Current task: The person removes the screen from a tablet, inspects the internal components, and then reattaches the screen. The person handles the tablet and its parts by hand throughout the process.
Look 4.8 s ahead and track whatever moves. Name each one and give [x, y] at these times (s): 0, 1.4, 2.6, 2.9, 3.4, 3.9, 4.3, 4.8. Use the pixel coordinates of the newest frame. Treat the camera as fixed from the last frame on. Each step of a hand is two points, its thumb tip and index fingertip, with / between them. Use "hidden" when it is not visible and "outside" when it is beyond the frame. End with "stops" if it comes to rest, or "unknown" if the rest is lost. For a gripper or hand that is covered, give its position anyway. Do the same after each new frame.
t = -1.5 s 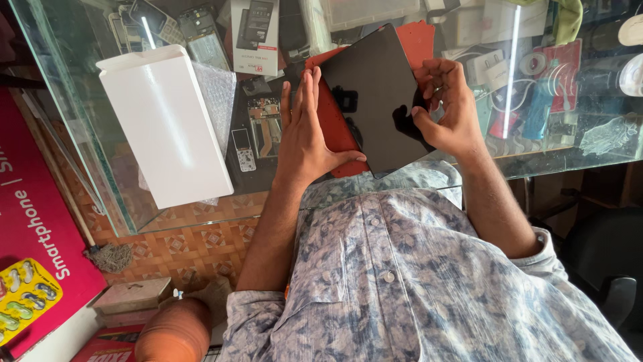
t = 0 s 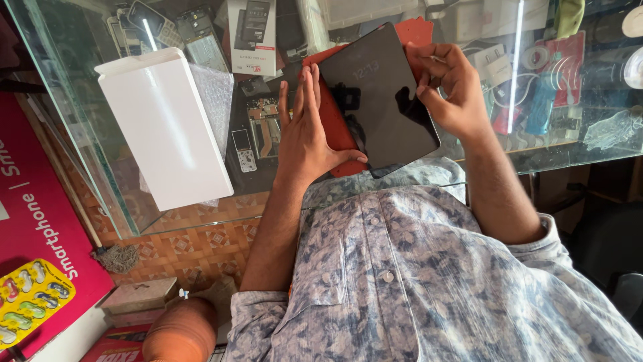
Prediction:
tablet screen panel: [378, 99] [372, 95] [376, 90] [372, 84] [367, 85] [373, 84] stops
black tablet body with battery: [378, 99] [372, 95] [376, 90] [372, 84] [367, 85] [373, 84] stops
left hand: [368, 165]/[305, 76] [367, 163]/[308, 74] [370, 167]/[310, 71] [373, 166]/[311, 72] [368, 151]/[302, 62] stops
right hand: [425, 86]/[422, 52] [407, 154]/[390, 129] [420, 150]/[441, 100] [427, 143]/[435, 92] [402, 124]/[399, 85] [412, 128]/[410, 115] [394, 150]/[391, 132] [395, 150]/[394, 153]

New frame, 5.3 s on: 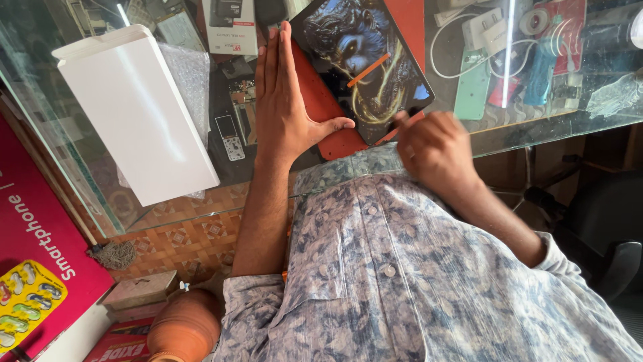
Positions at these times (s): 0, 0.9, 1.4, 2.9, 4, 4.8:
tablet screen panel: [360, 60] [361, 61] [361, 60] [353, 53] [333, 44] [328, 59]
black tablet body with battery: [360, 60] [361, 61] [361, 60] [353, 53] [333, 44] [328, 59]
left hand: [360, 128]/[283, 33] [358, 126]/[283, 32] [360, 128]/[283, 33] [361, 128]/[281, 41] [359, 139]/[279, 44] [361, 139]/[280, 47]
right hand: [400, 125]/[404, 135] [379, 141]/[394, 154] [363, 140]/[380, 153] [332, 97]/[351, 113] [344, 55]/[355, 70] [336, 26]/[349, 46]

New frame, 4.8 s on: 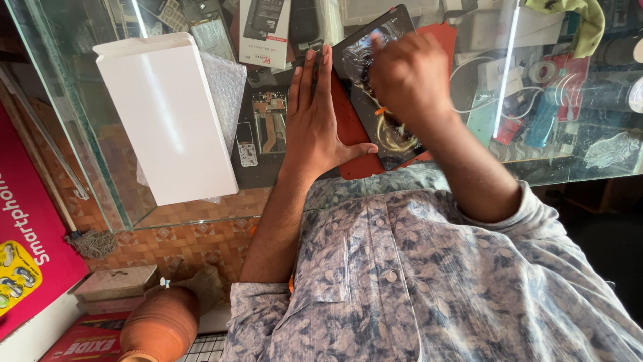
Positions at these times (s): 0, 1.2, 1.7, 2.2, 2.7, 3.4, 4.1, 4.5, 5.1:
tablet screen panel: [366, 75] [394, 62] [392, 70] [396, 80] [394, 83] stops
black tablet body with battery: [366, 75] [394, 62] [392, 70] [396, 80] [394, 83] stops
right hand: [376, 47]/[385, 66] [357, 82]/[364, 93] [361, 99]/[374, 115] [388, 136]/[397, 147] [399, 163]/[399, 161] [441, 141]/[441, 143] [409, 162]/[404, 156] [398, 167]/[400, 165] [413, 132]/[415, 145]

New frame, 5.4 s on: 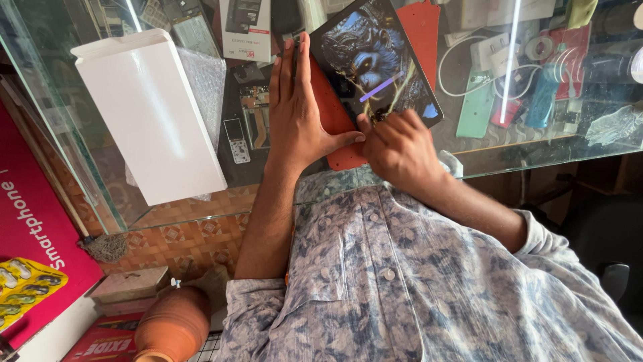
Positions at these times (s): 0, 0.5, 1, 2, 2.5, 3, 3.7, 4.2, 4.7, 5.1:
tablet screen panel: [374, 72] [371, 66] [369, 62] [368, 50] [367, 41] [359, 33] [342, 58] [342, 55] [375, 79] [371, 76]
black tablet body with battery: [374, 72] [371, 66] [369, 62] [368, 50] [367, 41] [359, 33] [342, 58] [342, 55] [375, 79] [371, 76]
left hand: [371, 138]/[301, 44] [369, 134]/[298, 44] [368, 146]/[300, 49] [370, 148]/[301, 49] [369, 147]/[302, 50] [370, 150]/[301, 51] [370, 147]/[302, 52] [372, 147]/[301, 50] [363, 138]/[286, 55] [375, 114]/[316, 67]
right hand: [365, 126]/[377, 143] [354, 114]/[363, 123] [359, 103]/[362, 110] [344, 85]/[347, 88] [346, 78]/[340, 70] [347, 65]/[344, 62] [347, 51]/[340, 44] [345, 47]/[344, 52] [445, 48]/[445, 30] [403, 115]/[421, 85]

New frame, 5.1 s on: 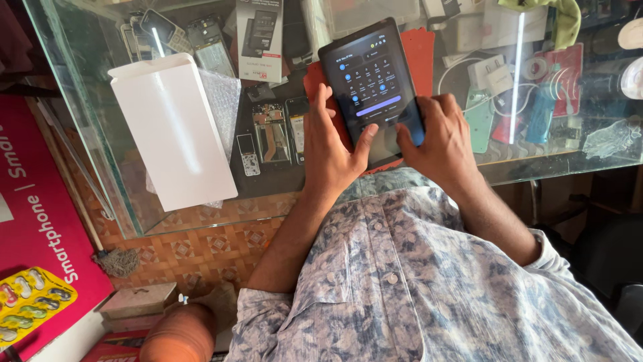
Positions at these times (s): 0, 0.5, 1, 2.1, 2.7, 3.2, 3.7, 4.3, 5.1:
tablet screen panel: [372, 93] [362, 88] [371, 100] [379, 115] [380, 115] [382, 115] [380, 119] [389, 116] [387, 109]
black tablet body with battery: [372, 93] [363, 88] [372, 100] [379, 115] [381, 115] [382, 115] [380, 119] [390, 116] [420, 125]
left hand: [376, 127]/[321, 85] [411, 138]/[330, 84] [394, 149]/[345, 88] [395, 160]/[350, 103] [398, 157]/[348, 99] [391, 127]/[342, 80] [369, 112]/[345, 77] [416, 151]/[356, 79] [402, 149]/[357, 74]
right hand: [403, 128]/[419, 100] [406, 87]/[416, 56] [409, 65]/[405, 43] [425, 95]/[428, 88] [421, 93]/[429, 83] [420, 99]/[424, 80] [416, 101]/[418, 75] [419, 80]/[426, 77] [459, 74]/[437, 86]

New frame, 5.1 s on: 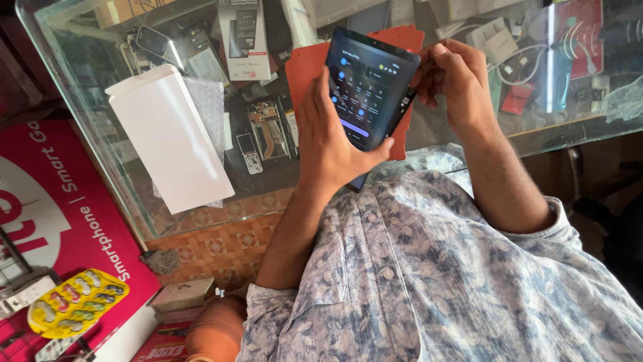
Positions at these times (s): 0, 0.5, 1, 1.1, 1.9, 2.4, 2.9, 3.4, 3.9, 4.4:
tablet screen panel: [364, 99] [354, 92] [354, 95] [354, 93] [357, 93] [360, 94] [365, 90] [362, 91] [193, 148] [140, 148]
black tablet body with battery: [400, 111] [397, 119] [416, 130] [416, 130] [416, 130] [416, 130] [416, 130] [416, 130] [351, 119] [334, 129]
left hand: [387, 137]/[324, 67] [374, 136]/[330, 55] [376, 140]/[322, 61] [375, 138]/[319, 60] [380, 141]/[325, 63] [385, 140]/[325, 64] [389, 139]/[329, 61] [388, 137]/[326, 60] [154, 173]/[186, 101] [178, 153]/[108, 144]
right hand: [440, 49]/[420, 65] [403, 95]/[403, 90] [387, 91]/[382, 81] [382, 87]/[382, 80] [359, 89]/[359, 65] [366, 89]/[359, 59] [394, 102]/[399, 100] [398, 81]/[397, 83] [432, 66]/[426, 65] [426, 67]/[421, 68]

